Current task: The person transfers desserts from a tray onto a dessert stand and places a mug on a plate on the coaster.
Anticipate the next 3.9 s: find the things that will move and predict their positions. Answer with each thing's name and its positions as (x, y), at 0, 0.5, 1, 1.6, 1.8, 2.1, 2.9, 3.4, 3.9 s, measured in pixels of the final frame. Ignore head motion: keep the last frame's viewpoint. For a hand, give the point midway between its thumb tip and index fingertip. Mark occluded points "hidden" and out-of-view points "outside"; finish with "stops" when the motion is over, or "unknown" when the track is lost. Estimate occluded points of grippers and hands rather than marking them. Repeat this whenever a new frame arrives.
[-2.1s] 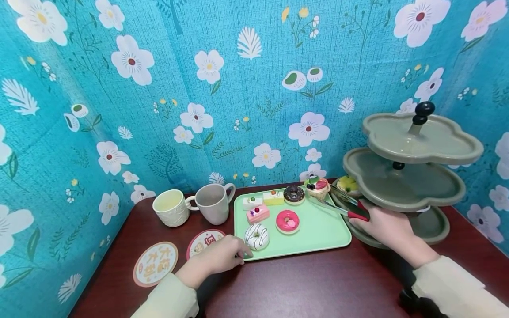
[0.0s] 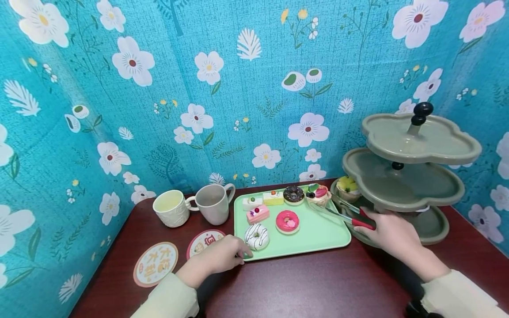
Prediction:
metal tongs with red handles: (348, 215) (351, 218) (361, 222) (378, 228) (384, 229) (393, 232) (406, 236) (408, 238) (410, 240)
berry-topped cupcake: (318, 196) (320, 198) (327, 200) (341, 204) (347, 205) (355, 207) (368, 212) stops
right hand: (363, 221) (367, 225) (379, 231) (397, 240) (405, 242) (414, 245) (430, 249) (433, 250) (437, 252)

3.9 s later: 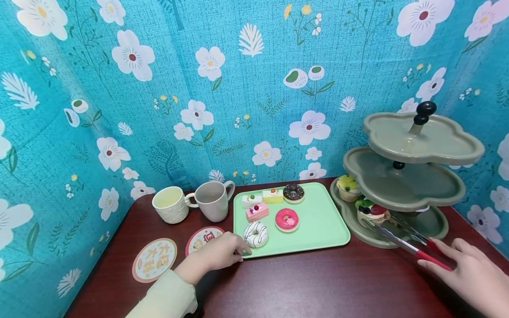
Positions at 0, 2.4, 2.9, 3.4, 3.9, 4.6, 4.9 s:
metal tongs with red handles: (410, 240) (429, 266) (407, 253) (370, 239) (343, 233) (325, 229) (321, 228)
right hand: (437, 253) (451, 278) (429, 265) (387, 250) (357, 243) (337, 236) (332, 234)

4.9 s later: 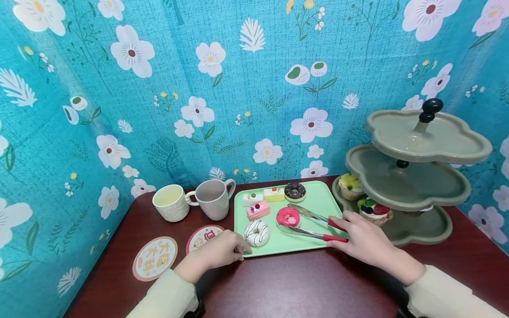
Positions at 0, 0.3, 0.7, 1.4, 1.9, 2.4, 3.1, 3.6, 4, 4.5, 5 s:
metal tongs with red handles: (322, 227) (320, 227) (320, 225) (318, 223) (326, 221) (352, 209) (394, 185) (403, 173) stops
pink frosted donut: (288, 217) (288, 217) (288, 216) (285, 214) (290, 209) (312, 193) (353, 165) (367, 156) (368, 156) stops
right hand: (334, 233) (332, 232) (331, 231) (331, 228) (342, 227) (369, 217) (417, 194) (423, 182) stops

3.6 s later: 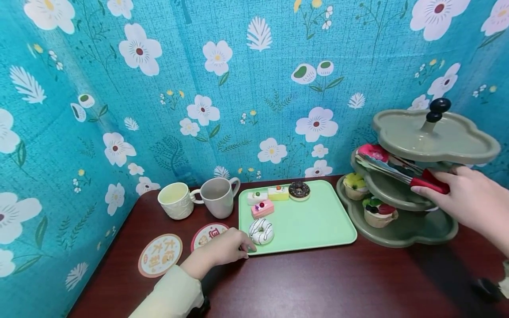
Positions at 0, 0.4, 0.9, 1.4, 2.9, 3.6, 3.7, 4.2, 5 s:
metal tongs with red handles: (409, 173) (406, 172) (406, 173) (407, 174) (400, 173) (363, 190) (357, 192) (330, 218) (306, 237)
right hand: (430, 182) (431, 186) (427, 182) (427, 185) (422, 182) (381, 200) (374, 203) (345, 226) (318, 244)

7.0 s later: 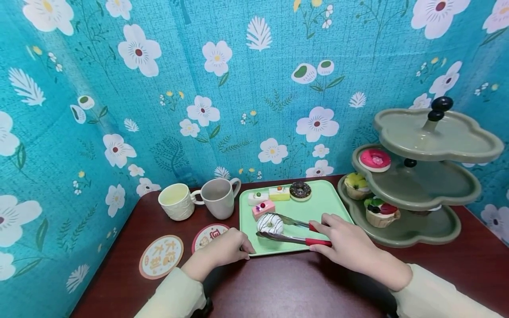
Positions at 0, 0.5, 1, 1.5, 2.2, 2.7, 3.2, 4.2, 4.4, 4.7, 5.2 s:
metal tongs with red handles: (303, 232) (313, 229) (338, 215) (367, 207) (421, 202) (439, 197) (438, 196) (441, 195) (442, 194) (440, 193) (431, 194)
white donut with chocolate stripes: (270, 225) (278, 221) (301, 203) (325, 193) (375, 182) (397, 178) stops
right hand: (314, 239) (326, 234) (353, 221) (384, 215) (439, 209) (464, 201) (462, 201) (467, 194) (467, 194) (467, 194) (452, 198)

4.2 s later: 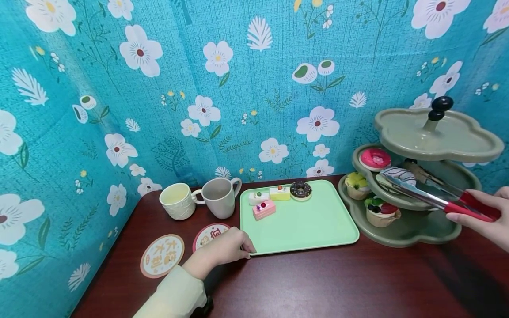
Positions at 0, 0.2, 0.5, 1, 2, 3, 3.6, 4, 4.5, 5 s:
metal tongs with red handles: (441, 194) (442, 194) (440, 192) (431, 193) (341, 204) (331, 202) (326, 201) (324, 202) (324, 202) (328, 201)
right hand: (468, 193) (467, 193) (467, 194) (452, 198) (356, 211) (345, 208) (339, 208) (336, 209) (337, 208) (342, 207)

